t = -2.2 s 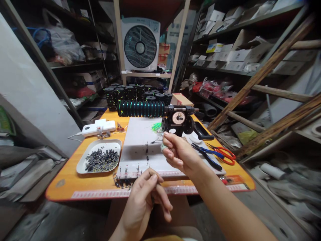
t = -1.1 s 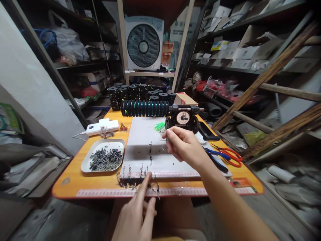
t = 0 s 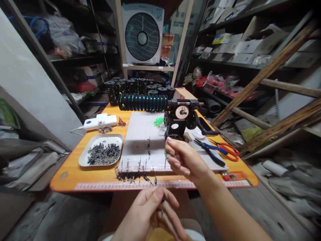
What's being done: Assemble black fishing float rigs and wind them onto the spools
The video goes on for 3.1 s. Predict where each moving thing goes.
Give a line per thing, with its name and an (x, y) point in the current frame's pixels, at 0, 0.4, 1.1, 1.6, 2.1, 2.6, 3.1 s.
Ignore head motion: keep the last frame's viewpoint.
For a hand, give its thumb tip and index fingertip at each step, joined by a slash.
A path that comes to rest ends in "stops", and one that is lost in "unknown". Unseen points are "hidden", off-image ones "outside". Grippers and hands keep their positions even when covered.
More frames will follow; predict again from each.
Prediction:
black fishing float rig: (163, 202) (163, 203) hidden hidden (160, 197) (159, 204) (159, 210)
left hand: (162, 186)/(177, 206) (162, 189)/(177, 209) (164, 152)/(175, 157) (160, 166)/(166, 182) (159, 181)/(168, 198) (156, 187)/(166, 206) (159, 192)/(169, 212)
right hand: (167, 137)/(172, 153) (168, 138)/(172, 153) (165, 142)/(156, 151) (164, 135)/(170, 151) stops

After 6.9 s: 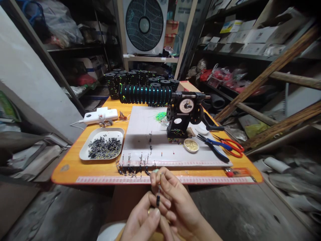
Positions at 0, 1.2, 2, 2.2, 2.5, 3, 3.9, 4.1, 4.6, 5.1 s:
black fishing float rig: (158, 200) (159, 178) (164, 181) (164, 181) (156, 182) (157, 185) (156, 173) stops
black fishing float rig: hidden hidden hidden hidden hidden hidden (162, 149) (174, 158) (172, 186) (171, 211)
right hand: (160, 174)/(159, 183) (185, 148)/(174, 144) (169, 125)/(175, 142) (169, 125)/(175, 142) (170, 125)/(177, 143) (170, 125)/(173, 142) (174, 128)/(172, 142) (181, 136)/(183, 155) (179, 138)/(186, 157) (177, 141)/(185, 157)

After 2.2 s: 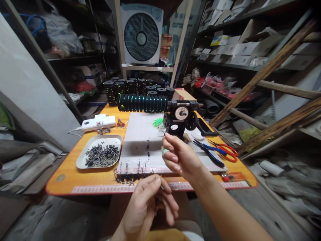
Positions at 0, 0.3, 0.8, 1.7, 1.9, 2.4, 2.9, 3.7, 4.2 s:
black fishing float rig: (161, 188) (154, 190) (155, 192) (153, 180) stops
black fishing float rig: hidden hidden hidden (159, 156) (170, 165) (169, 193) (169, 219) (172, 201) (174, 189)
left hand: (162, 177)/(169, 193) (155, 167)/(166, 174) (160, 170)/(163, 182) (152, 186)/(149, 162) (157, 173)/(161, 158) (173, 182)/(182, 209) (168, 201)/(176, 224) (167, 171)/(175, 167) (172, 180)/(182, 201)
right hand: (165, 132)/(171, 149) (166, 132)/(173, 149) (166, 133)/(169, 149) (170, 135)/(169, 149) (176, 143)/(179, 161) (175, 145)/(182, 163) (173, 148)/(181, 164) (173, 152)/(164, 162) (175, 144)/(181, 160)

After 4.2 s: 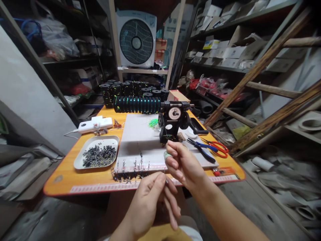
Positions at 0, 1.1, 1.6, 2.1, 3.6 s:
black fishing float rig: (167, 182) (158, 203) (158, 202) (158, 201) (163, 210)
left hand: (166, 174)/(175, 192) (159, 199)/(169, 224) unknown

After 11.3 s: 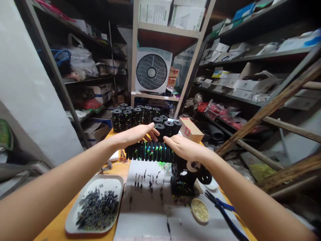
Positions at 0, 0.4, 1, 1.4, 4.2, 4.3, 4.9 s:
row of black foam spools: (149, 152) (151, 152) (149, 151) (150, 152) (157, 153) (156, 153) hidden
left hand: (156, 122)/(160, 137) (166, 139)/(161, 145) (166, 138)/(158, 142) (165, 131)/(158, 138) (161, 142)/(153, 150) (159, 143)/(153, 147) unknown
right hand: (164, 138)/(171, 151) (163, 138)/(164, 146) (165, 140)/(169, 151) (160, 137)/(173, 148) (164, 185)/(167, 167) (164, 183)/(168, 166) (172, 176)/(167, 171)

